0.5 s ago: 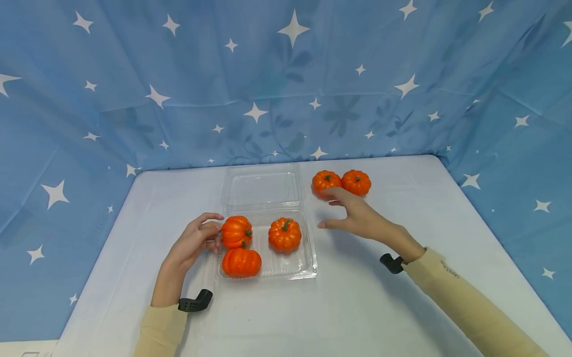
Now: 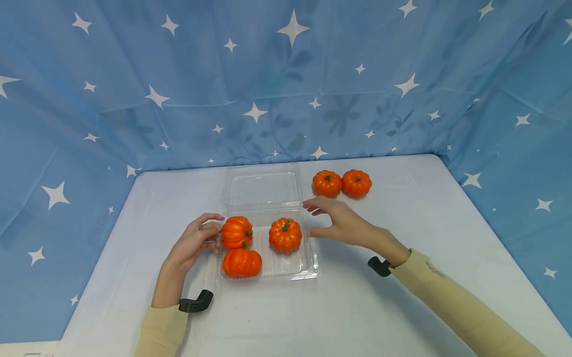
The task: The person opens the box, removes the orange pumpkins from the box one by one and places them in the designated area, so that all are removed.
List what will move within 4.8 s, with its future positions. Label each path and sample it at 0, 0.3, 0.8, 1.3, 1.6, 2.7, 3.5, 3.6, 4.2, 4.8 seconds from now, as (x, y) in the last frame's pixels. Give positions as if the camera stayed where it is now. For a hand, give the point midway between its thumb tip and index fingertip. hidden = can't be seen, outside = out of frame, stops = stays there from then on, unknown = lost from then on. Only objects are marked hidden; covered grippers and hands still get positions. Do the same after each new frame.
small orange pumpkin: (285, 235) (285, 235) (285, 235) (285, 235) (284, 236) (282, 237) (279, 236) (280, 234) (292, 229) (313, 216)
right hand: (308, 221) (298, 225) (288, 233) (288, 234) (287, 235) (286, 237) (285, 235) (287, 235) (299, 229) (321, 218)

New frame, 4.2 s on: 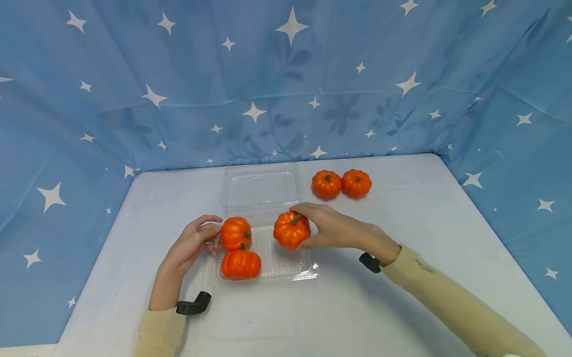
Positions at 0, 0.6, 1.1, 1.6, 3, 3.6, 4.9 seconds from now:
small orange pumpkin: (291, 230) (313, 217) (327, 210) stops
right hand: (299, 230) (321, 218) (334, 211) (338, 207) (332, 204) (317, 218) (260, 247)

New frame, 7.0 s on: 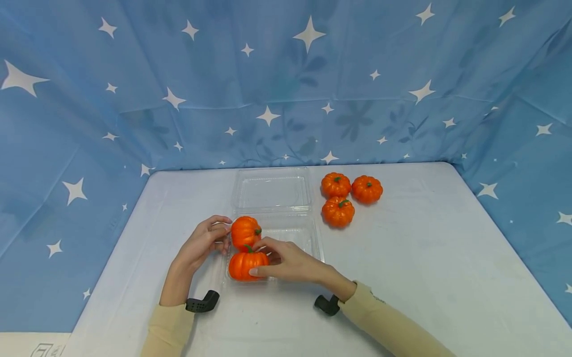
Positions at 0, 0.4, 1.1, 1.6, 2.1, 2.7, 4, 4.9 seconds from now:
small orange pumpkin: (248, 266) (251, 266) (257, 266) (268, 263) (280, 259) (307, 248) (362, 233) (375, 218)
right hand: (255, 263) (258, 264) (265, 265) (276, 264) (288, 260) (317, 249) (371, 238) (387, 223)

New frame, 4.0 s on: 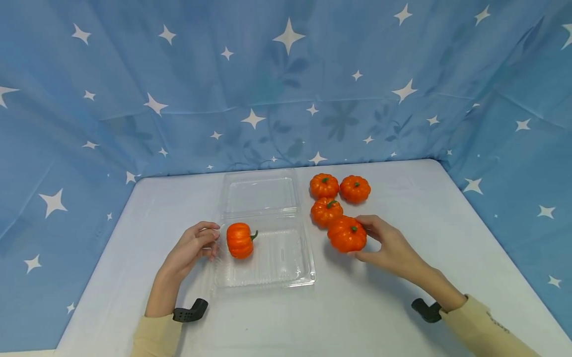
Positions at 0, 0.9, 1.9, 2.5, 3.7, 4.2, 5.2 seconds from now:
small orange pumpkin: (347, 234) (361, 219) (358, 214) stops
right hand: (358, 238) (374, 222) (369, 216) (369, 214) (324, 224) (296, 233) (262, 242)

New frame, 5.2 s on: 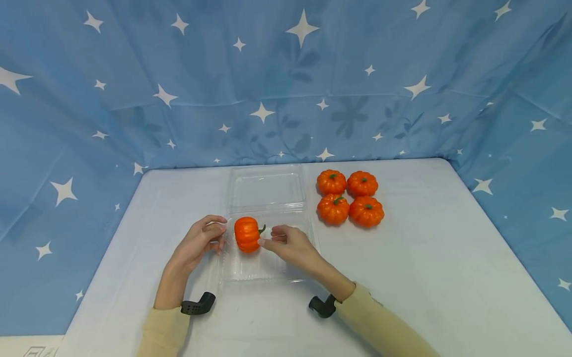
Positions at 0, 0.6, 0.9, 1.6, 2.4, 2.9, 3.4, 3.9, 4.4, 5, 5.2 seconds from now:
small orange pumpkin: (248, 234) (246, 235) (246, 235) (245, 237) (250, 240) (258, 240) (269, 245) (288, 241) (309, 236) (340, 235) (345, 237)
right hand: (270, 237) (257, 243) (254, 243) (252, 237) (257, 242) (264, 241) (273, 247) (294, 243) (318, 239) (349, 238) (354, 239)

